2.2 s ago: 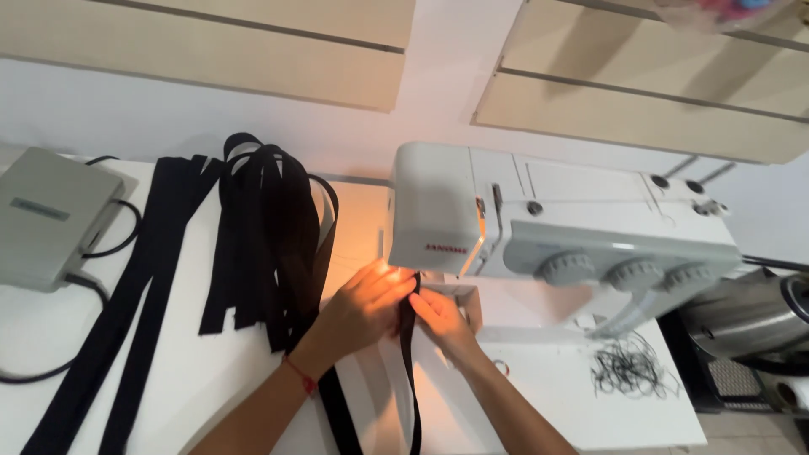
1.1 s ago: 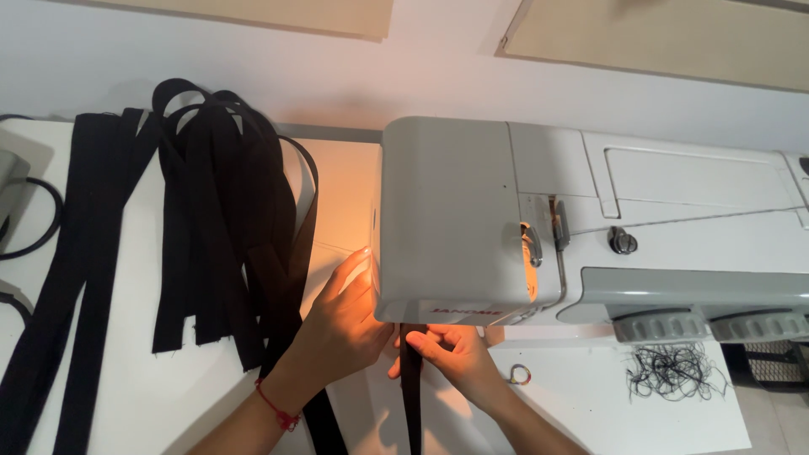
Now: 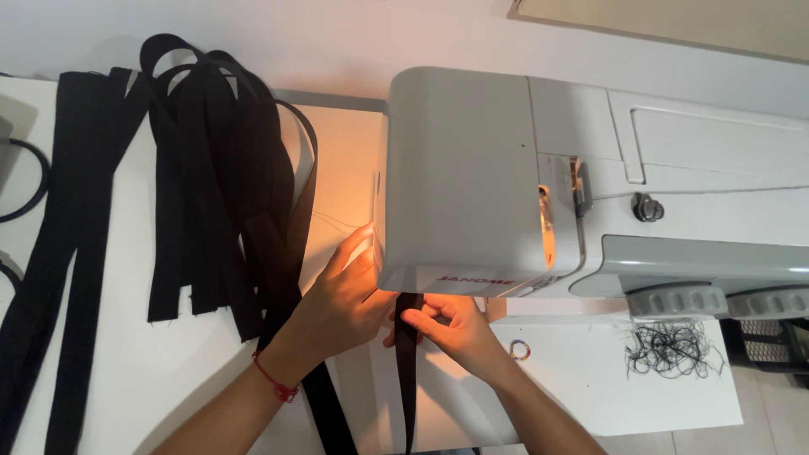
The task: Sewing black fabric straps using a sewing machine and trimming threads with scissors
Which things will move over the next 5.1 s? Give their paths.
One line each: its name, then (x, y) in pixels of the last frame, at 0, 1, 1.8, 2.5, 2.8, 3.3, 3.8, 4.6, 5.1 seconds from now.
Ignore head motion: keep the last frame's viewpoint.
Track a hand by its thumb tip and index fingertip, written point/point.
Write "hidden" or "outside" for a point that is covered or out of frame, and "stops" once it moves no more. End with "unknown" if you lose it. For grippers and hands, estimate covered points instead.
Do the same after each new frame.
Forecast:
left hand: (370, 277)/(369, 308) (377, 280)/(386, 291) (378, 277)/(387, 288) (377, 278)/(391, 284) (379, 277)/(394, 282) (379, 275)/(396, 278) stops
right hand: (406, 312)/(395, 325) (389, 317)/(403, 346) (389, 318)/(405, 348) (391, 318)/(408, 348) stops

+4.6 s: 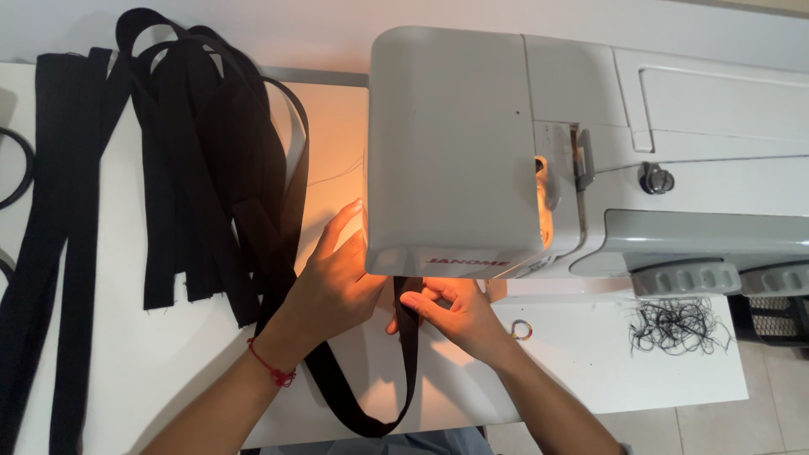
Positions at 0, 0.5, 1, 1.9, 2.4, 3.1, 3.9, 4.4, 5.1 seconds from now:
black fabric strap: (410, 348) (409, 346) (408, 344) (407, 343) (407, 341) (408, 338) (405, 336) (404, 333) (402, 329)

